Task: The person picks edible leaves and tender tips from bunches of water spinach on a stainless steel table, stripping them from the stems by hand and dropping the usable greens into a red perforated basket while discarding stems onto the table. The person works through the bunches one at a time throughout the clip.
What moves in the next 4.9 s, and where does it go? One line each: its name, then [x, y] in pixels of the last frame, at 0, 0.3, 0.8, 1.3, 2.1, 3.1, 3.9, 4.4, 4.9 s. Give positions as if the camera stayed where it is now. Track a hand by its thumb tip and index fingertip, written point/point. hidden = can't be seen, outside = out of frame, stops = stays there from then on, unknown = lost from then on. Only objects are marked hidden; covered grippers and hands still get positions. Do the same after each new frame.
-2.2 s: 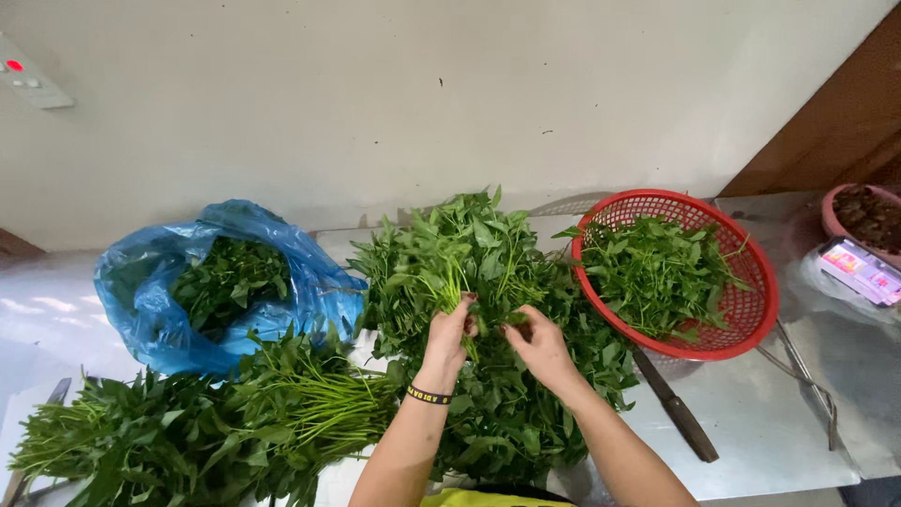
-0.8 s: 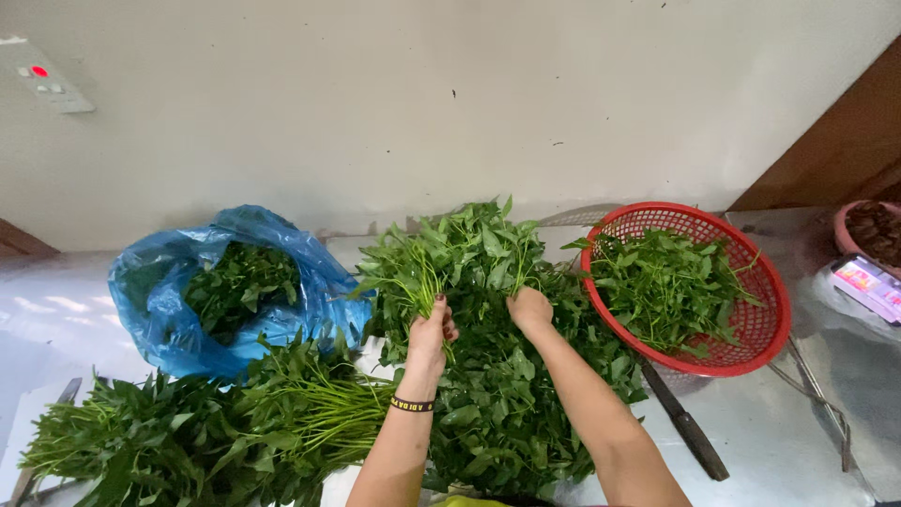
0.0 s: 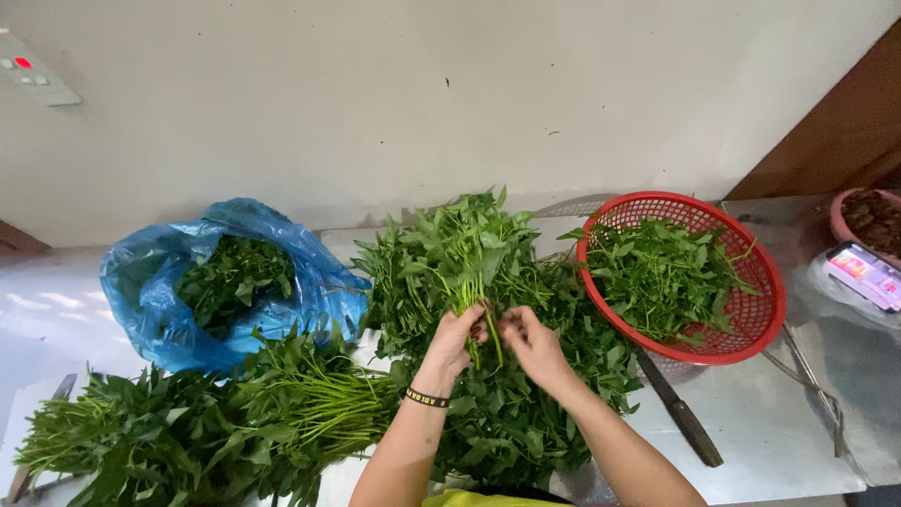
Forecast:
thick bunch of water spinach tips: [466, 275] [459, 274] [401, 272] [430, 274] [391, 267] [384, 266] [384, 260] [434, 250] [420, 253]
left hand: [481, 304]/[486, 304] [481, 300]/[485, 302] [425, 279]/[431, 279] [453, 290]/[461, 293] [419, 284]/[430, 288] [403, 281]/[414, 281] [404, 273]/[414, 275] [455, 269]/[461, 268] [438, 274]/[449, 276]
right hand: [505, 327]/[505, 320] [482, 301]/[483, 296] [485, 343]/[487, 339] [474, 329]/[475, 338] [480, 378]/[479, 350] [511, 299]/[508, 295] [465, 283]/[474, 286] [491, 331]/[491, 326] [482, 339]/[481, 334]

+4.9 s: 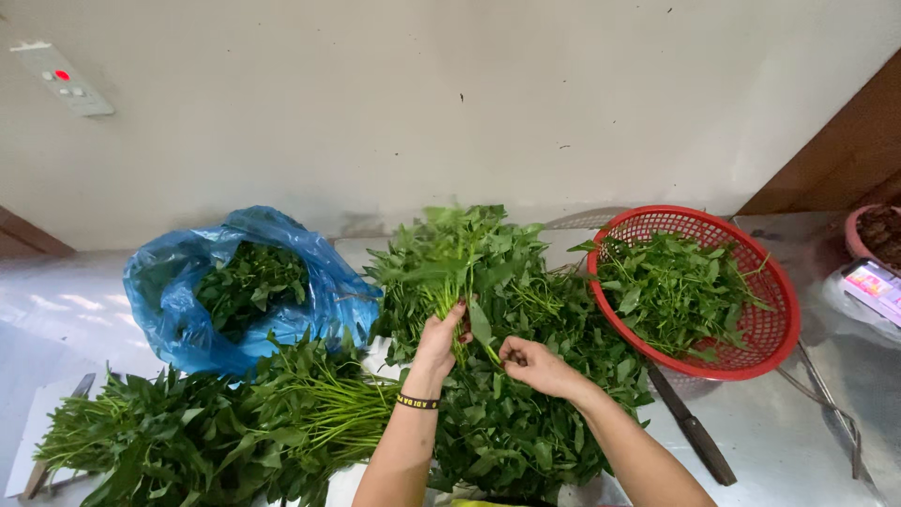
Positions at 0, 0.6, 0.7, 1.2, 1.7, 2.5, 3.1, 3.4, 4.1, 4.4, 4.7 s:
thick bunch of water spinach tips: [443, 279] [443, 280] [425, 278] [428, 273] [445, 277] [436, 277] [454, 280] [454, 281] [449, 279] [441, 285] [394, 275]
left hand: [462, 300]/[472, 302] [470, 299]/[471, 300] [455, 291]/[456, 292] [446, 291]/[454, 288] [470, 302]/[469, 299] [463, 295]/[465, 296] [474, 306]/[476, 308] [475, 306]/[478, 309] [472, 310]/[478, 308] [463, 305]/[466, 309] [417, 287]/[423, 291]
right hand: [504, 366]/[503, 361] [482, 299]/[486, 304] [482, 324]/[487, 326] [517, 350]/[490, 349] [502, 340]/[497, 332] [504, 344]/[501, 331] [486, 315]/[491, 317] [485, 315]/[492, 317] [481, 329]/[478, 337] [482, 332]/[486, 341] [490, 348]/[488, 337]

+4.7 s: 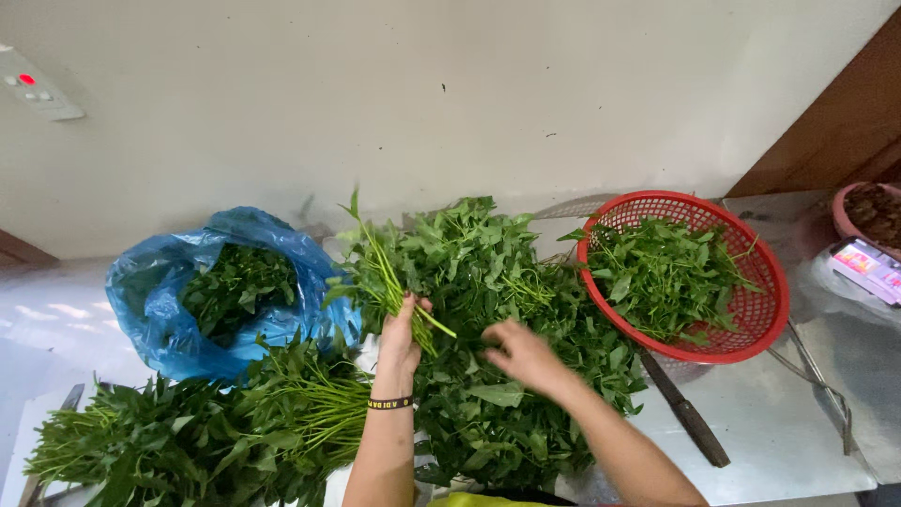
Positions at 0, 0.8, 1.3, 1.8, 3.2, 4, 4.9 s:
thick bunch of water spinach tips: [386, 282] [453, 279] [455, 287] [449, 281] [430, 276] [427, 278] [437, 278]
left hand: [409, 293]/[416, 296] [478, 299]/[486, 303] [482, 307]/[484, 303] [477, 307]/[477, 308] [472, 301]/[473, 297] [472, 295]/[471, 293] [464, 297]/[468, 298]
right hand: [486, 352]/[485, 340] [523, 335]/[534, 330] [505, 366]/[512, 361] [487, 319]/[489, 319] [528, 310]/[525, 307] [521, 362]/[520, 356] [528, 371]/[529, 358]

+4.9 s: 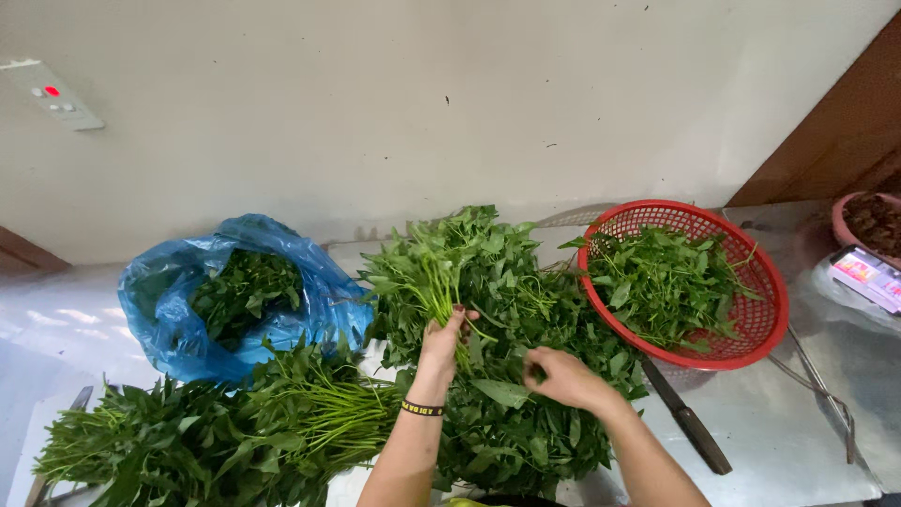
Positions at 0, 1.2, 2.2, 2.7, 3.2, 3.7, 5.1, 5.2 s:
thick bunch of water spinach tips: [434, 287] [348, 339] [268, 425] [269, 417] [279, 424] [299, 408] stops
small bunch of water spinach sprigs: hidden hidden hidden hidden hidden [408, 344] [419, 315] [416, 315]
left hand: [461, 306]/[464, 307] [404, 334]/[411, 318] [321, 410]/[318, 399] [319, 407]/[315, 386] [327, 409]/[311, 384] [384, 354]/[387, 349] [434, 331]/[427, 329] [428, 331]/[426, 331]
right hand: [523, 380]/[524, 367] [431, 359]/[422, 322] [334, 450]/[329, 400] [307, 417]/[306, 399] [382, 362]/[396, 337] [416, 349]/[418, 345] [436, 328]/[430, 322] [430, 323]/[422, 319]

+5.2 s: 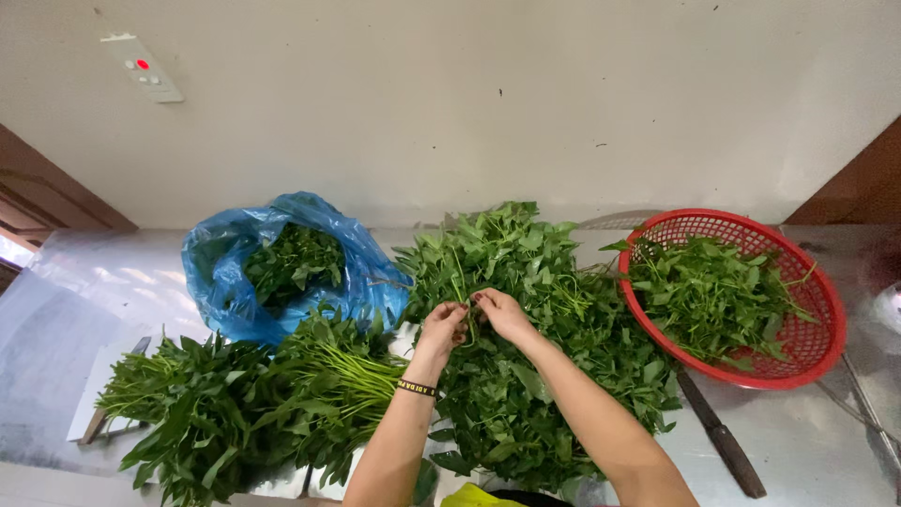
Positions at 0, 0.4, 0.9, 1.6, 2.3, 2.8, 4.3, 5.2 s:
small bunch of water spinach sprigs: [459, 282] [476, 289] [476, 278] [498, 280] [495, 281] [504, 277] [447, 267] [416, 261]
left hand: [471, 299]/[468, 298] [487, 314]/[485, 310] [484, 304]/[482, 304] [505, 297]/[507, 284] [501, 288]/[503, 284] [512, 290]/[512, 291] [457, 270]/[455, 271] [436, 275]/[431, 270]
right hand: [472, 291]/[464, 288] [485, 283]/[485, 268] [504, 265]/[509, 254] [507, 284]/[508, 282] [516, 303]/[515, 303] [518, 300]/[520, 297] [489, 331]/[492, 341] [498, 289]/[507, 278]

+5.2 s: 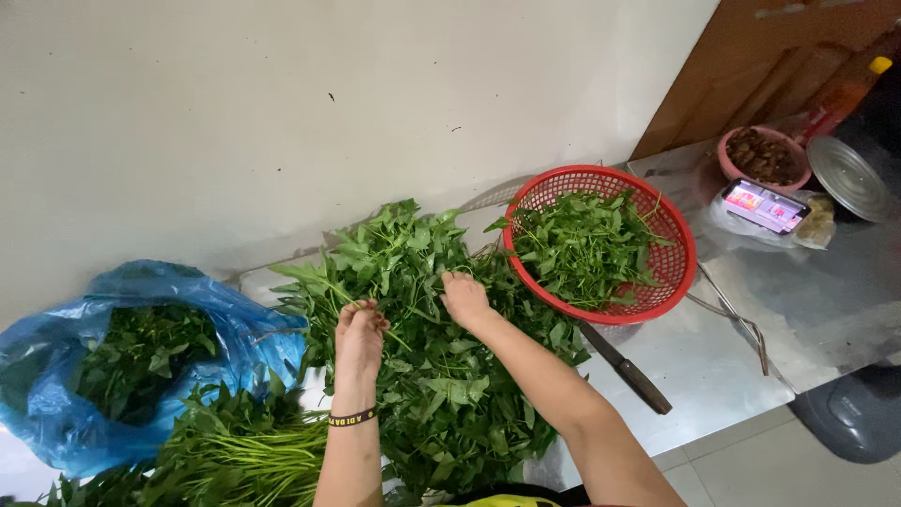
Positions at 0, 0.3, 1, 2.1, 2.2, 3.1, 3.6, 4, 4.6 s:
small bunch of water spinach sprigs: [341, 294] [357, 296] [374, 302] [361, 299] [360, 304] [362, 303] [404, 296] [405, 297] [410, 302]
left hand: [370, 302]/[362, 298] [380, 293]/[392, 293] [404, 305]/[406, 302] [379, 298]/[393, 294] [380, 300]/[394, 296] [383, 299]/[389, 295] [425, 306]/[432, 305] [416, 310]/[419, 303] [424, 314]/[427, 313]
right hand: [439, 291]/[445, 276] [435, 290]/[440, 283] [413, 334]/[418, 331] [446, 297]/[446, 295] [419, 311]/[427, 296] [435, 320]/[436, 294] [452, 347]/[446, 344] [453, 325]/[448, 322] [450, 350]/[452, 347]

